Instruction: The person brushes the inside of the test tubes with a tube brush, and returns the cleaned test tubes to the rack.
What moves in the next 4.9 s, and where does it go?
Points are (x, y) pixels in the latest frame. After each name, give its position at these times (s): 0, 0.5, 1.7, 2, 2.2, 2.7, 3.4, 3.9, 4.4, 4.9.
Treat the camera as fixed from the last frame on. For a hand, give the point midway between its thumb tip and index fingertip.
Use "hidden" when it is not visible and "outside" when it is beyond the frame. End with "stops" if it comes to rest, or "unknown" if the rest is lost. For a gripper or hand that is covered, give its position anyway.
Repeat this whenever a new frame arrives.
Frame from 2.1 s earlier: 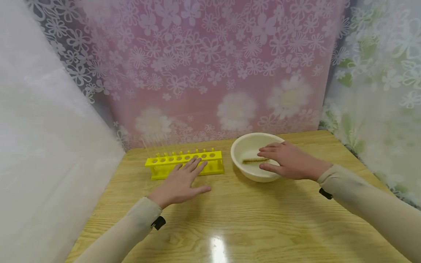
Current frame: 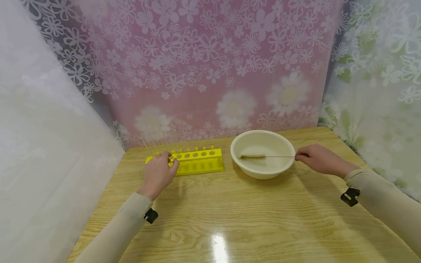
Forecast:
wire tube brush with brown bristles: (270, 156) (269, 155) (272, 151) (274, 150) (275, 150) (274, 149) (276, 148) (278, 146) (278, 143) (279, 140)
clear glass test tube: (166, 142) (166, 142) (166, 142) (166, 141) (166, 140) (166, 136) (168, 130) (187, 132) (201, 140) (206, 147)
left hand: (179, 158) (175, 154) (182, 155) (181, 154) (182, 153) (181, 150) (180, 133) (200, 133) (215, 144) (216, 150)
right hand: (298, 159) (301, 156) (309, 151) (310, 151) (312, 150) (312, 149) (312, 148) (314, 145) (315, 142) (317, 138)

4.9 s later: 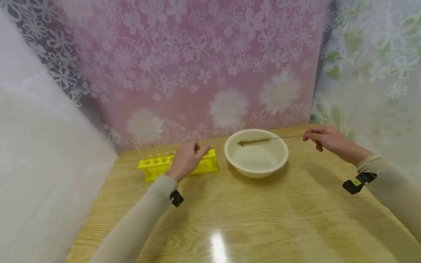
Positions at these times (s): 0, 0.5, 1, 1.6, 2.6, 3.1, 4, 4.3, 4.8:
wire tube brush with brown bristles: (270, 139) (269, 137) (267, 136) (266, 140) (264, 143) (248, 147) (231, 152) (228, 154) (227, 155)
clear glass test tube: (199, 148) (203, 149) (209, 151) (210, 153) (210, 152) (214, 155) (220, 154) stops
left hand: (210, 150) (214, 151) (220, 152) (221, 153) (223, 155) (226, 157) (234, 156) (237, 158) (238, 157)
right hand: (308, 136) (307, 134) (304, 134) (304, 138) (301, 140) (284, 141) (263, 147) (258, 150) (256, 151)

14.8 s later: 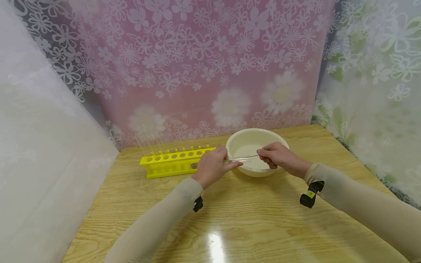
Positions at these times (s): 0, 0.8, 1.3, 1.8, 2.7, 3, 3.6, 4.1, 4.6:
wire tube brush with brown bristles: (228, 161) (225, 160) (227, 160) (226, 161) (232, 159) (238, 158) (252, 157) (263, 156) (248, 158)
clear glass test tube: (222, 161) (220, 161) (221, 161) (220, 161) (224, 160) (226, 160) (220, 161) (213, 163) (216, 161)
left hand: (237, 163) (235, 162) (237, 163) (236, 162) (239, 164) (240, 163) (233, 164) (227, 165) (229, 165)
right hand: (264, 156) (262, 161) (266, 158) (259, 161) (268, 159) (275, 157) (289, 155) (301, 152) (282, 155)

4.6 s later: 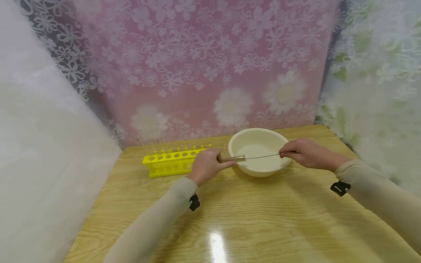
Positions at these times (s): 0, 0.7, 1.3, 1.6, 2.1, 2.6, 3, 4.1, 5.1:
wire tube brush with brown bristles: (250, 158) (226, 160) (256, 155) (258, 152) (230, 159) (228, 160) (233, 159) (242, 157) (233, 158)
left hand: (231, 165) (235, 162) (223, 164) (225, 162) (237, 164) (236, 163) (239, 164) (230, 163) (240, 163)
right hand: (285, 155) (258, 159) (292, 151) (296, 149) (266, 158) (261, 159) (269, 158) (275, 152) (268, 156)

